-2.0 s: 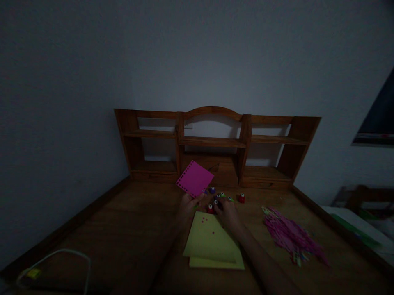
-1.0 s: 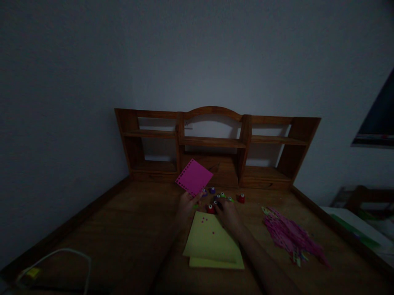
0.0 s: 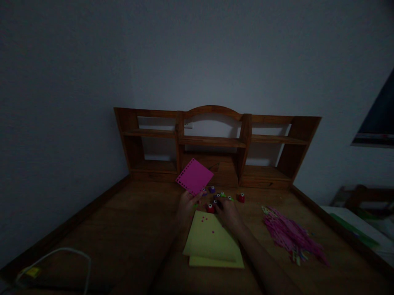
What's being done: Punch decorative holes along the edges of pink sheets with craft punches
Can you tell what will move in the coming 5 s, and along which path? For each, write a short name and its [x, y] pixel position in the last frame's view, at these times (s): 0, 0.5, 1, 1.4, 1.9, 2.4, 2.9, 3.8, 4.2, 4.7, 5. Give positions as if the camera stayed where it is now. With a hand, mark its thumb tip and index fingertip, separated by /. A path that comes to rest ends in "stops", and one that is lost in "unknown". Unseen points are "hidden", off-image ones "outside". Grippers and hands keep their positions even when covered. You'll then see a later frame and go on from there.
left hand: [204, 193]/[202, 191] [203, 193]/[204, 191] [204, 194]/[205, 190] [206, 195]/[205, 191] [206, 195]/[205, 190] [205, 195]/[205, 190] [206, 195]/[206, 191] [201, 189]/[203, 190] [200, 188]/[203, 191] stops
right hand: [217, 204]/[213, 200] [240, 188]/[236, 187] [236, 190]/[233, 190] [232, 196]/[229, 193] stops

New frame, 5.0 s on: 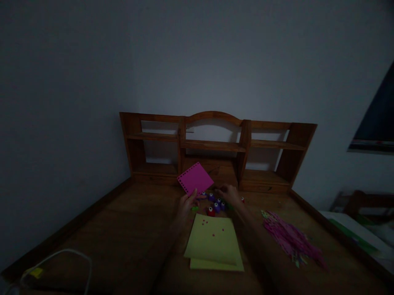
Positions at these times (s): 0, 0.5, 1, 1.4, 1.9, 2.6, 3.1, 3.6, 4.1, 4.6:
pink sheet with punched edges: [195, 179] [197, 181] [201, 183] [206, 184] [205, 184] [206, 185] [208, 187] stops
blue-purple craft punch: hidden [216, 187] [214, 200] [210, 203] [210, 202] [211, 202] stops
left hand: [198, 190]/[201, 194] [197, 190]/[202, 194] [203, 194]/[204, 198] [204, 195]/[203, 202] [205, 195]/[204, 202] [205, 196]/[204, 204] [208, 199]/[205, 207] stops
right hand: [220, 188]/[219, 188] [214, 189]/[214, 186] [212, 204]/[212, 198] [209, 209]/[209, 202] [210, 208]/[211, 202] [210, 206]/[211, 202] [213, 202]/[212, 202] [213, 201]/[212, 202] [213, 201]/[213, 203] [213, 201]/[214, 205]

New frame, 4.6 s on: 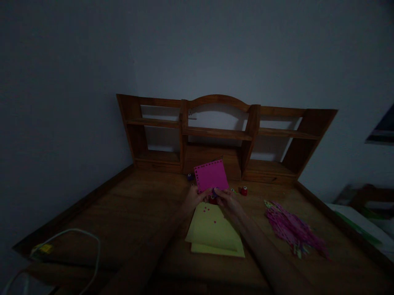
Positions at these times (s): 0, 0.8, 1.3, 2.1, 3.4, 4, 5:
pink sheet with punched edges: [211, 176] [211, 177] [207, 174] [199, 170] [207, 171] [209, 172] [210, 173]
left hand: [212, 189]/[209, 196] [211, 189]/[209, 196] [208, 185]/[206, 194] [205, 182]/[201, 190] [206, 183]/[205, 188] [207, 184]/[206, 183] [208, 184]/[208, 183]
right hand: [215, 189]/[216, 194] [214, 190]/[216, 197] [210, 194]/[210, 193] stops

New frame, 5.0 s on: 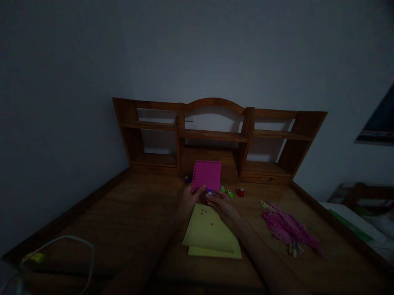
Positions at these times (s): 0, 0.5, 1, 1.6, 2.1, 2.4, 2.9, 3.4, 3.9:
left hand: [205, 186]/[205, 185] [207, 190]/[208, 188] [209, 191]/[206, 196] [208, 192]/[206, 198] [208, 192]/[205, 198] [208, 192]/[206, 198] [208, 191]/[208, 198] [210, 193]/[209, 201] [207, 189]/[205, 200]
right hand: [208, 197]/[209, 192] [213, 192]/[212, 192] [212, 190]/[211, 191] [213, 190]/[211, 191] [213, 191]/[210, 192] [212, 191]/[210, 192] [213, 191]/[217, 201] [213, 190]/[217, 198] [211, 192]/[210, 199]

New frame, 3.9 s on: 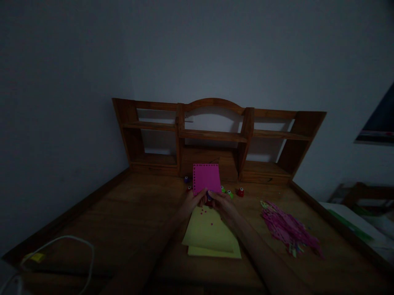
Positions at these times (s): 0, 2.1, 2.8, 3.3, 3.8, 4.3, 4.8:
pink sheet with punched edges: [206, 179] [195, 172] [189, 170] [189, 170] [189, 169] [193, 171] [196, 171]
blue-purple craft punch: [209, 197] [214, 198] [217, 200] [217, 199] [217, 197] [217, 197] hidden
left hand: [207, 189]/[205, 200] [198, 183]/[200, 190] [194, 181]/[197, 187] unknown
right hand: [210, 192]/[209, 199] [213, 191]/[213, 197] [215, 198]/[215, 197] [214, 199]/[213, 198] [215, 196]/[212, 196] [213, 196]/[211, 196] [199, 203]/[197, 198]

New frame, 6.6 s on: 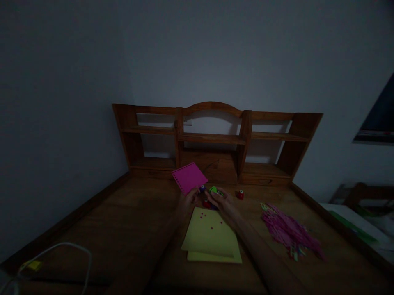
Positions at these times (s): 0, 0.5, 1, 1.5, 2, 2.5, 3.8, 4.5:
pink sheet with punched edges: [190, 178] [193, 176] [195, 177] [197, 178] [199, 179] [201, 180] [203, 182] [204, 183]
right hand: [214, 194]/[216, 190] [208, 198]/[212, 193] [207, 200]/[209, 195] [204, 203]/[206, 197] [204, 203]/[206, 199] [204, 203]/[207, 199] [213, 192]/[210, 194] [213, 192]/[211, 193]

